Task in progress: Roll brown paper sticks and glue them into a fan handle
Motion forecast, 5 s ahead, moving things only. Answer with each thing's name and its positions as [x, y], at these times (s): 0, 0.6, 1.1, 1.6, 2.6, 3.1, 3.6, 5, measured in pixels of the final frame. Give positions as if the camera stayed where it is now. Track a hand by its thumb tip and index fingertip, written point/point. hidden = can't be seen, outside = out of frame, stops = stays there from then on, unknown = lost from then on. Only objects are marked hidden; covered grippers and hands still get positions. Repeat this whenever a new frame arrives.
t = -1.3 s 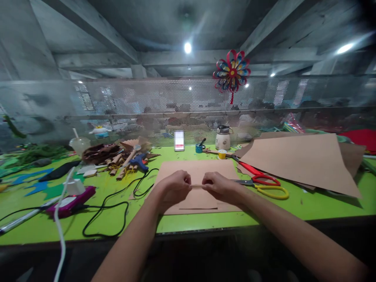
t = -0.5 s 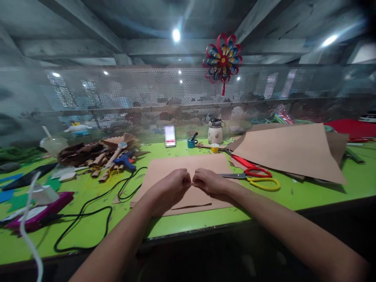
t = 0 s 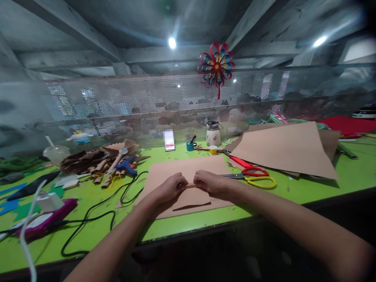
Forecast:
small brown paper piece: [192, 196] [193, 196] [193, 196] [193, 197] [197, 188] [198, 189] [198, 189] [195, 187]
left hand: [188, 186]/[188, 189] [188, 189]/[189, 195] [185, 186]/[189, 189] [186, 191]/[188, 197] [193, 180]/[190, 185] [195, 181]/[195, 185] [194, 180]/[193, 184] [188, 181]/[187, 186]
right hand: [199, 186]/[199, 188] [203, 187]/[200, 191] [205, 186]/[202, 189] [204, 190]/[202, 194] [206, 178]/[198, 171] [199, 175]/[207, 181] [201, 175]/[208, 181] [200, 177]/[202, 183]

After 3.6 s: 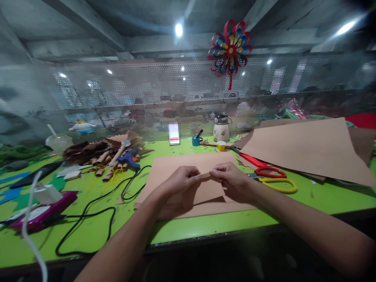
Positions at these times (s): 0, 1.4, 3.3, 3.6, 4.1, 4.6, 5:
small brown paper piece: [206, 188] [203, 186] [210, 189] [211, 202] [202, 200] stops
right hand: [210, 173]/[218, 180] [208, 175]/[210, 181] [213, 179]/[210, 181] [208, 190]/[211, 191] [204, 188]/[203, 189] [207, 188]/[206, 192] [210, 188]/[209, 193]

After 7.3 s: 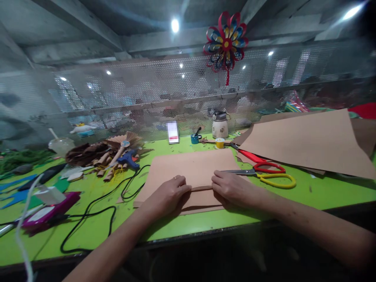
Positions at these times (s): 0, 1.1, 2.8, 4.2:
small brown paper piece: [201, 197] [208, 198] [203, 182] [203, 181]
left hand: [189, 192]/[191, 194] [206, 187]/[202, 190] [202, 173]/[199, 178] [197, 182]/[195, 189]

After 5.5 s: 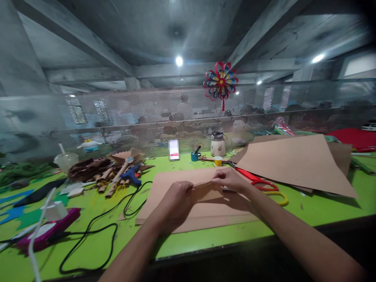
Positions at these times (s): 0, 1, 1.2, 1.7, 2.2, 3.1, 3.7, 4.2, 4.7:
small brown paper piece: [206, 191] [207, 196] [208, 195] [209, 195] [204, 186] [210, 197] [210, 214] [204, 205] [204, 204]
left hand: [191, 195]/[193, 199] [199, 194]/[194, 200] [200, 192]/[198, 202] [203, 193]/[208, 188] unknown
right hand: [212, 182]/[213, 184] [212, 181]/[219, 183] [212, 181]/[219, 184] [209, 183]/[212, 184] [210, 174]/[210, 180] [208, 182]/[209, 186] [202, 194]/[202, 197] [211, 195]/[211, 198] [209, 198]/[210, 199]

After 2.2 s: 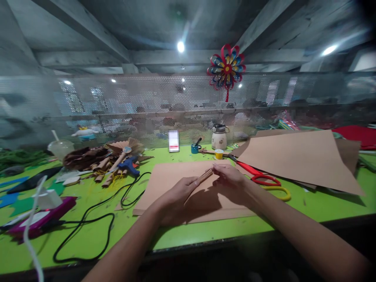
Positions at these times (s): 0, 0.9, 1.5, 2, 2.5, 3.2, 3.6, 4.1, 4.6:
small brown paper piece: [204, 179] [211, 190] [210, 206] [203, 198] [203, 197] [203, 199] stops
right hand: [212, 166]/[210, 173] [209, 175]/[209, 179] [202, 187]/[202, 190] [211, 188]/[211, 191] [209, 191]/[209, 192] [206, 192]/[204, 191] [205, 193]/[204, 194] [206, 193]/[207, 194] [204, 192]/[207, 194]

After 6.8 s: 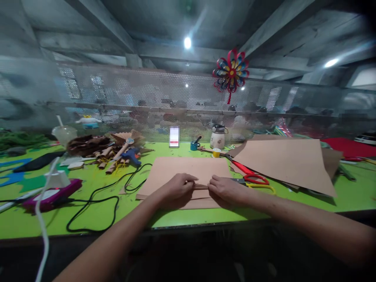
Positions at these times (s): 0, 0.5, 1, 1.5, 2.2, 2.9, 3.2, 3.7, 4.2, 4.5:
small brown paper piece: [201, 191] [206, 194] [212, 195] [210, 191] [203, 173] [207, 173] [206, 178] [204, 186] [203, 188] [203, 189]
left hand: [195, 184]/[199, 186] [201, 186]/[200, 193] [209, 189]/[203, 193] [209, 185]/[204, 192] [202, 174]/[202, 178] [203, 179]/[204, 175] [206, 179]/[203, 185] [209, 176]/[209, 185] [207, 178]/[208, 185] [208, 179]/[204, 187]
right hand: [214, 193]/[212, 195] [216, 191]/[213, 192] [221, 188]/[213, 182] [216, 186]/[213, 185] [210, 170]/[204, 161] [212, 172]/[208, 172] [211, 173]/[209, 175] [211, 173]/[220, 179] [209, 172]/[216, 180] [208, 174]/[218, 180]

